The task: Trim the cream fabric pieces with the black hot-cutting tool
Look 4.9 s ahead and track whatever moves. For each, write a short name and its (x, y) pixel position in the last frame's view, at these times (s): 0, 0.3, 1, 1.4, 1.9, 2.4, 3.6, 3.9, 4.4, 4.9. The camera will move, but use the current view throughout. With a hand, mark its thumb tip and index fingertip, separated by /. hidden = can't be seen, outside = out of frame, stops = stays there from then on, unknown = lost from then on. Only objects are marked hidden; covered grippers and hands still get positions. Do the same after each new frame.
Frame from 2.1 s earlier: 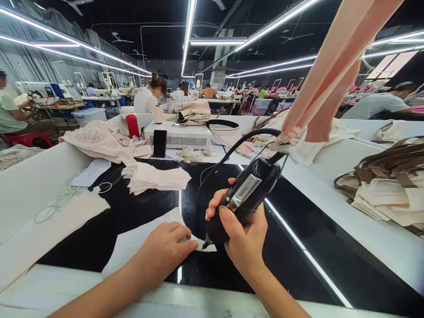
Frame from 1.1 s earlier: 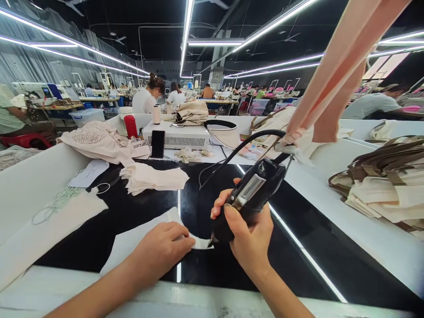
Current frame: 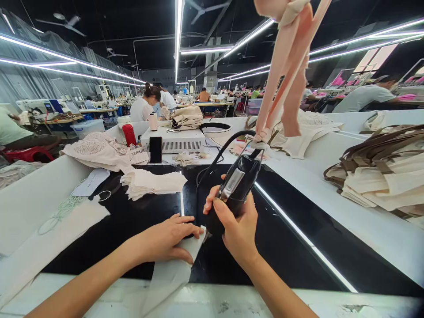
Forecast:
black hot-cutting tool: (235, 186) (232, 189) (228, 189) (229, 187) (230, 191) (230, 196) (232, 191) (230, 194) (240, 206) (219, 178)
left hand: (191, 265)/(199, 243) (189, 263)/(196, 245) (184, 262)/(198, 242) (184, 264)/(198, 241) (186, 266)/(199, 244) (185, 267)/(198, 242) (173, 259)/(180, 259) (162, 249)/(175, 257) (175, 234)/(181, 237) (174, 238)/(180, 241)
right hand: (210, 195)/(219, 190) (208, 198)/(216, 193) (203, 198)/(211, 193) (205, 196)/(213, 191) (203, 200)/(210, 194) (202, 205)/(210, 198) (204, 201)/(215, 195) (203, 202)/(213, 198) (212, 215)/(220, 194) (195, 184)/(206, 172)

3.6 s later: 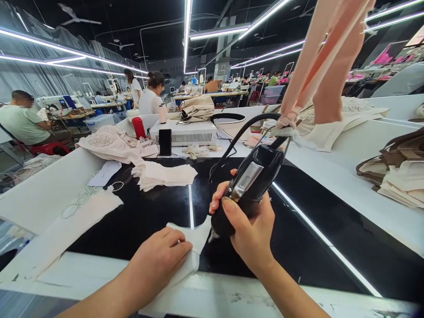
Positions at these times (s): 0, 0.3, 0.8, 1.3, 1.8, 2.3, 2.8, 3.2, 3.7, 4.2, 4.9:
black hot-cutting tool: (249, 184) (249, 188) (264, 202) (246, 172) (228, 168) (231, 170) (234, 172) (230, 175) (239, 178) (227, 182) (257, 185)
left hand: (184, 249)/(191, 249) (173, 239)/(186, 247) (185, 225)/(191, 229) (185, 229)/(190, 232) (185, 230)/(190, 233) (184, 230)/(189, 233) (185, 230)/(188, 233) (184, 229)/(188, 232) (192, 242)/(192, 246) (185, 244)/(192, 246) (187, 243)/(193, 245)
right hand: (218, 194)/(230, 188) (217, 195)/(227, 191) (228, 208)/(236, 187) (208, 177)/(220, 164) (193, 174)/(205, 164) (195, 177)/(205, 165) (198, 180)/(208, 166) (196, 181)/(205, 171) (203, 184)/(215, 172) (195, 187)/(205, 182) (215, 193)/(227, 178)

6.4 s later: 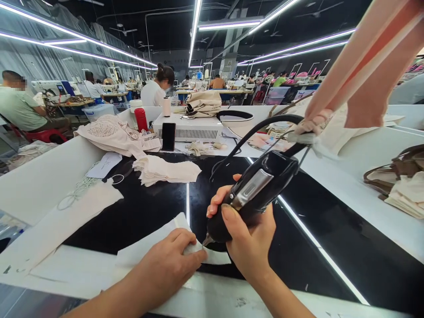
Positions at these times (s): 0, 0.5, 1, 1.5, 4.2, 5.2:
black hot-cutting tool: (254, 193) (240, 188) (263, 156) stops
cream fabric piece: (160, 238) (160, 237) (186, 252) (180, 197) hidden hidden
left hand: (195, 256)/(205, 256) (195, 257)/(205, 256) (192, 240)/(191, 243) (178, 167)/(182, 164) unknown
right hand: (217, 199)/(232, 195) (210, 195)/(222, 189) (267, 200)/(293, 185) (183, 203)/(177, 205) unknown

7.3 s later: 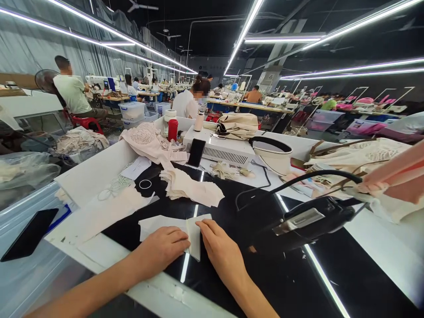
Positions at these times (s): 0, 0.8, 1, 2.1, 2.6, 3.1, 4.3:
black hot-cutting tool: (306, 224) (306, 224) (306, 224) (306, 224) (306, 224) (306, 224) (289, 261)
cream fabric piece: (176, 230) (178, 234) (179, 234) (185, 241) (185, 241) (186, 241) (183, 237)
left hand: (183, 247)/(190, 246) (184, 253)/(190, 242) (184, 250)/(191, 236) (192, 233)/(190, 233) (189, 227)/(192, 227) (190, 249)/(194, 252) (201, 271)/(200, 279)
right hand: (207, 230)/(194, 222) (203, 264)/(191, 256) (200, 266)/(191, 257) (201, 270)/(190, 261) (199, 270)/(189, 261) (297, 268)/(316, 254) (247, 253)/(271, 223)

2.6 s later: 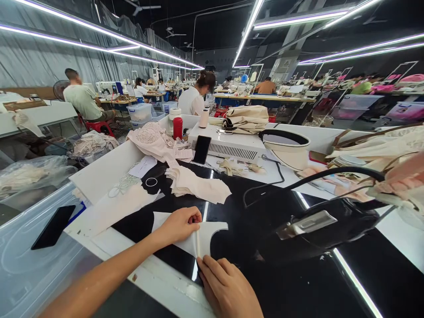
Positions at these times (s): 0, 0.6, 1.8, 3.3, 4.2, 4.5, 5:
black hot-cutting tool: (318, 228) (318, 228) (289, 256) (274, 249) (272, 248) (279, 247) (274, 244)
left hand: (195, 224)/(198, 225) (196, 245)/(200, 249) (207, 268)/(207, 275) (205, 262)/(208, 269) (206, 272)/(207, 266) stops
right hand: (205, 266)/(195, 257) (310, 268)/(333, 254) (247, 248)/(275, 218) (233, 243)/(265, 220) (233, 240)/(263, 220) (239, 238)/(273, 218) (237, 236)/(267, 215)

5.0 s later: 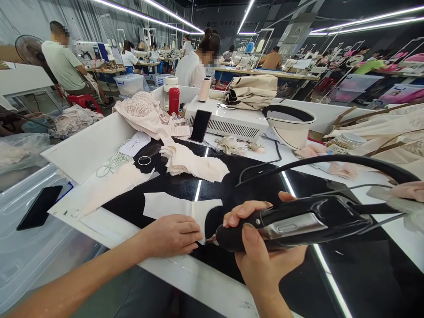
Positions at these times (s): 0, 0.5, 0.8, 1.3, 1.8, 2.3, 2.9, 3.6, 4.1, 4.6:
black hot-cutting tool: (293, 225) (292, 225) (289, 224) (284, 224) (307, 231) (309, 214) (303, 211) (301, 211) (307, 216) (299, 214)
cream fabric piece: (183, 209) (183, 209) (183, 209) (182, 209) (181, 222) (171, 220) (166, 218) stops
left hand: (200, 244)/(203, 239) (200, 243)/(203, 240) (200, 243)/(203, 241) (199, 243)/(204, 239) (191, 256)/(196, 250) (212, 238)/(220, 238) (210, 234)/(216, 231) (212, 235)/(216, 231) (212, 234)/(217, 231) (204, 227)/(213, 228)
right hand: (242, 214)/(278, 193) (242, 215)/(279, 192) (239, 214)/(275, 195) (237, 214)/(271, 195) (249, 215)/(298, 194) (263, 202)/(295, 204) (258, 202)/(288, 202) (257, 202)/(285, 204) (259, 206)/(294, 200) (254, 207)/(285, 207)

